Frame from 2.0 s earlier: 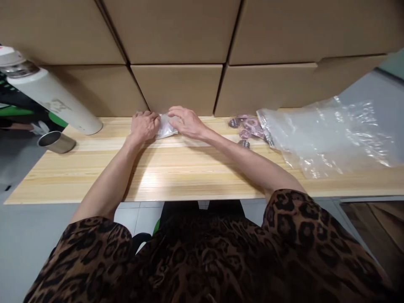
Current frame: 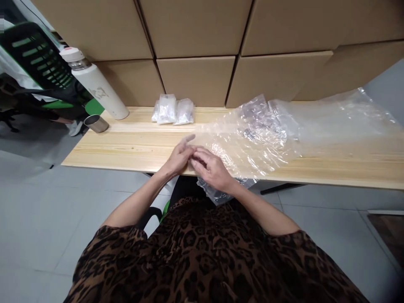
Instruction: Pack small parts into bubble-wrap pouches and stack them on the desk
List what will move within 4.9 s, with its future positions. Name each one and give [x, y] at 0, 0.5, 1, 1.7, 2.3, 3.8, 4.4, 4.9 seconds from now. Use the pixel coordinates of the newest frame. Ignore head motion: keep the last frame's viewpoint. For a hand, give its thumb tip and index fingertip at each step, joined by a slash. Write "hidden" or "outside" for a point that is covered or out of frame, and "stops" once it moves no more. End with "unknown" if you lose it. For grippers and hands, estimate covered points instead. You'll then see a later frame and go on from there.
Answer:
clear bubble-wrap pouch: [243, 147] [203, 169] [212, 159] [211, 157] [211, 157] [211, 157] [218, 161] [220, 159]
small bagged dark metal part: [251, 133] [251, 133] [242, 137] [230, 142] [228, 140] [233, 143] [202, 137] [202, 139]
small bag of pink parts: [261, 116] [261, 116] [261, 116] [261, 108] [261, 99] [230, 140] [199, 135] [200, 136]
left hand: [198, 145]/[196, 135] [177, 135]/[178, 132] [189, 134]/[184, 113] [228, 136]/[228, 138] [223, 136]/[225, 132] [232, 144]/[234, 133] [174, 141]/[171, 139] [184, 127]/[184, 134]
right hand: [192, 160]/[185, 159] [267, 129]/[265, 122] [252, 135]/[247, 126] [242, 116]/[239, 115] [255, 98]/[263, 97] [229, 147]/[231, 146] [191, 132]/[200, 135] [195, 133]/[202, 136]

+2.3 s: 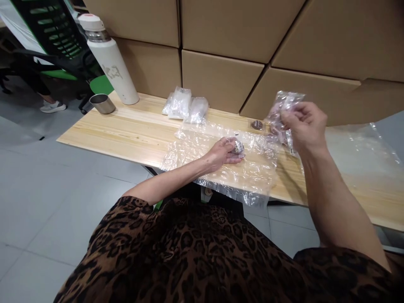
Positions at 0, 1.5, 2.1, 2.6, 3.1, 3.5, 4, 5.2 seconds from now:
clear bubble-wrap pouch: [221, 162] [221, 162] [223, 166] [226, 166] [231, 166] [236, 167] [238, 165] [253, 155]
small bagged dark metal part: [237, 147] [243, 152] [211, 139] [211, 141] [217, 143] hidden hidden hidden
small bag of pink parts: [282, 114] [244, 149] [210, 137] [211, 138] hidden hidden hidden hidden
left hand: [234, 143]/[237, 139] [247, 155]/[249, 143] [182, 138]/[180, 136] [197, 126]/[196, 133] [216, 138]/[210, 134] [226, 138]/[221, 131] [223, 133]/[232, 133] [221, 129]/[230, 136]
right hand: [278, 111]/[285, 111] [243, 156]/[243, 155] [203, 132]/[211, 137] [206, 134]/[213, 138] [211, 145]/[219, 139] [216, 146]/[225, 137] [221, 144]/[228, 134] [222, 153]/[221, 134]

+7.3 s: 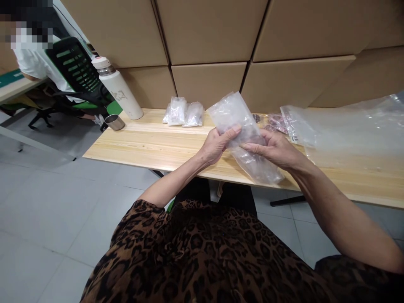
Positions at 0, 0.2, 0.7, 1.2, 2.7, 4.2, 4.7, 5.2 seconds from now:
clear bubble-wrap pouch: [243, 137] [232, 128] [228, 135] [224, 140] [180, 116] [185, 104] stops
clear bubble-wrap pouch: hidden [342, 132] [342, 132] [342, 132] [342, 132] [349, 135] [303, 122] [233, 156]
left hand: [244, 124]/[241, 126] [231, 114]/[229, 116] [239, 160]/[241, 146] [224, 141]/[224, 142] [188, 109]/[189, 112] [240, 136]/[239, 127] [252, 131]/[254, 131] [196, 147]/[198, 139]
right hand: [241, 147]/[239, 140] [244, 151]/[246, 152] [259, 140]/[232, 153] [242, 139]/[225, 140] [188, 108]/[187, 111] [318, 130]/[322, 141] [273, 140]/[266, 143] [279, 130]/[272, 130]

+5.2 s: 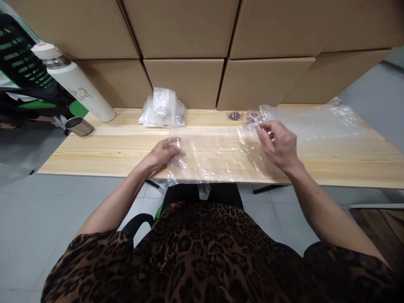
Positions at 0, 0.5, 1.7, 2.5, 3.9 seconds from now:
small bagged dark metal part: [234, 116] [234, 116] [234, 114] [215, 150] [212, 153]
small bag of pink parts: [254, 117] [250, 120] [210, 145] [212, 149] [215, 154]
left hand: [180, 150]/[181, 141] [182, 152]/[175, 129] [208, 143]/[205, 143] [214, 148]/[211, 144] [194, 146]/[197, 141]
right hand: [258, 129]/[251, 128] [248, 128]/[244, 129] [233, 117]/[232, 118] [215, 153]/[220, 147] [211, 151]/[215, 150]

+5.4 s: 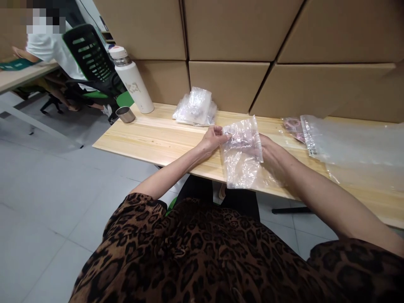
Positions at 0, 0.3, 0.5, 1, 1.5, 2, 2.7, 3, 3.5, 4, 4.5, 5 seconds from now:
clear bubble-wrap pouch: [245, 156] [244, 159] [245, 158] [255, 155] [254, 160] [243, 142] [257, 144] [259, 149] [238, 127] [266, 174] [245, 156] [234, 116]
left hand: [231, 135]/[224, 129] [234, 136]/[233, 135] [232, 137]/[232, 134] [238, 134]/[236, 134] [242, 132]/[246, 132] [246, 137]/[247, 135] [255, 141]/[253, 131] [258, 137]/[257, 136] [220, 105]/[221, 100] [260, 182]/[267, 175] [252, 157]/[235, 138] [236, 114]/[228, 98]

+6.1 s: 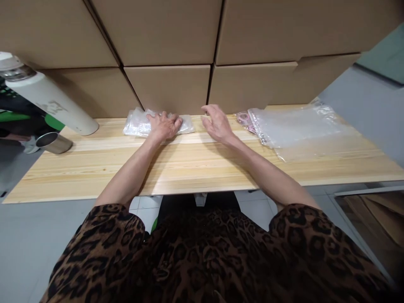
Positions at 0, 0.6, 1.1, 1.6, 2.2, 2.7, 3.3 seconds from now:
clear bubble-wrap pouch: [300, 130] [310, 134] [258, 168] [212, 166] [206, 175] stops
small bag of pink parts: [243, 120] [243, 120] [243, 120] [243, 120] [244, 116] [216, 150] [204, 163]
left hand: [182, 118]/[176, 117] [190, 115]/[181, 98] [208, 168]/[200, 151] [167, 166]/[156, 146] [175, 175]/[166, 151] [202, 152]/[211, 149] [204, 154]/[204, 155]
right hand: [203, 118]/[199, 112] [283, 138]/[272, 137] [217, 177]/[209, 178] [265, 131]/[262, 134] [243, 119]/[241, 119] [218, 151]/[213, 146] [247, 118]/[246, 118]

